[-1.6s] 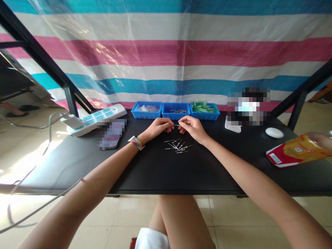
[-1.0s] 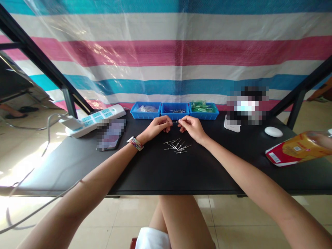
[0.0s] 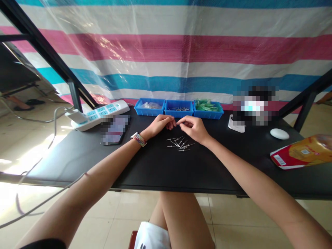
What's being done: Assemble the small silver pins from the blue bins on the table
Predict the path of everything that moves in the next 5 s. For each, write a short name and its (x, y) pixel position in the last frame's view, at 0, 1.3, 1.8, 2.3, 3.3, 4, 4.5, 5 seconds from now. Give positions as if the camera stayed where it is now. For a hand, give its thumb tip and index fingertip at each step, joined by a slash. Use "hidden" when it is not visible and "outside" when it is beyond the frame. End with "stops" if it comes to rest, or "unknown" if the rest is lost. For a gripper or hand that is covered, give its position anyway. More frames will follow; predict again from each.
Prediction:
small silver pin: (172, 139) (179, 119) (179, 119) (178, 119) hidden hidden hidden hidden
small silver pin: hidden (179, 138) (179, 138) (179, 138) (178, 138) (181, 126) (179, 121) (179, 121)
right hand: (178, 125)/(177, 125) (179, 120)/(181, 121) (181, 117)/(182, 123) (180, 121)/(182, 120) (181, 137)/(179, 137) (180, 124)/(178, 124) (182, 119)/(184, 120) (181, 121)/(184, 122)

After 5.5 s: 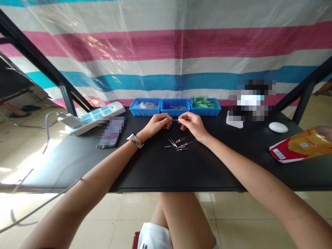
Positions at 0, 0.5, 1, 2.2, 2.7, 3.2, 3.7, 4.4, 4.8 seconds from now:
small silver pin: (175, 120) (180, 105) hidden hidden hidden hidden hidden hidden hidden
small silver pin: (181, 139) (181, 139) (180, 140) (176, 121) (176, 119) (176, 119) hidden hidden hidden
small silver pin: (181, 141) (181, 141) (181, 141) (181, 141) (181, 141) (181, 141) (181, 141) (174, 125) (175, 121)
left hand: (174, 119)/(171, 125) (171, 114)/(171, 124) (172, 116)/(171, 124) (174, 122)/(172, 125) (172, 118)/(171, 124) (174, 116)/(171, 125) (178, 130)/(177, 130) (176, 121)/(172, 124) (176, 120)/(174, 122)
right hand: (177, 119)/(180, 121) (183, 112)/(184, 109) (177, 139)/(176, 139) (177, 119)/(181, 120) (177, 118)/(180, 122) (176, 122)/(181, 121) (183, 115)/(182, 111) (176, 125)/(175, 122) (175, 123)/(175, 119)

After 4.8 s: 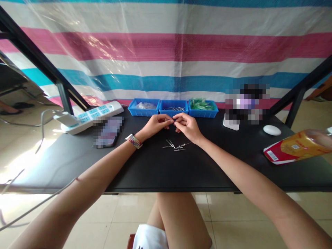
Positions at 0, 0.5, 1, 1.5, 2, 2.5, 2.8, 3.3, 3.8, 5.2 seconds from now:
small silver pin: hidden hidden hidden hidden hidden hidden (172, 144) (172, 144) (172, 143) (175, 121)
left hand: (175, 121)/(172, 123) (175, 121)/(164, 130) (172, 116)/(169, 123) (172, 116)/(167, 122) (172, 119)/(169, 120) (173, 118)/(170, 123) (172, 118)/(170, 123) (167, 116)/(168, 114) (167, 117)/(169, 116) (172, 120)/(170, 125)
right hand: (174, 124)/(174, 120) (171, 124)/(173, 123) (173, 120)/(177, 124) (174, 120)/(177, 120) (177, 116)/(179, 123) (176, 118)/(180, 119) (177, 120)/(181, 120) (180, 122)/(177, 123) (175, 146)/(174, 144) (174, 124)/(178, 121)

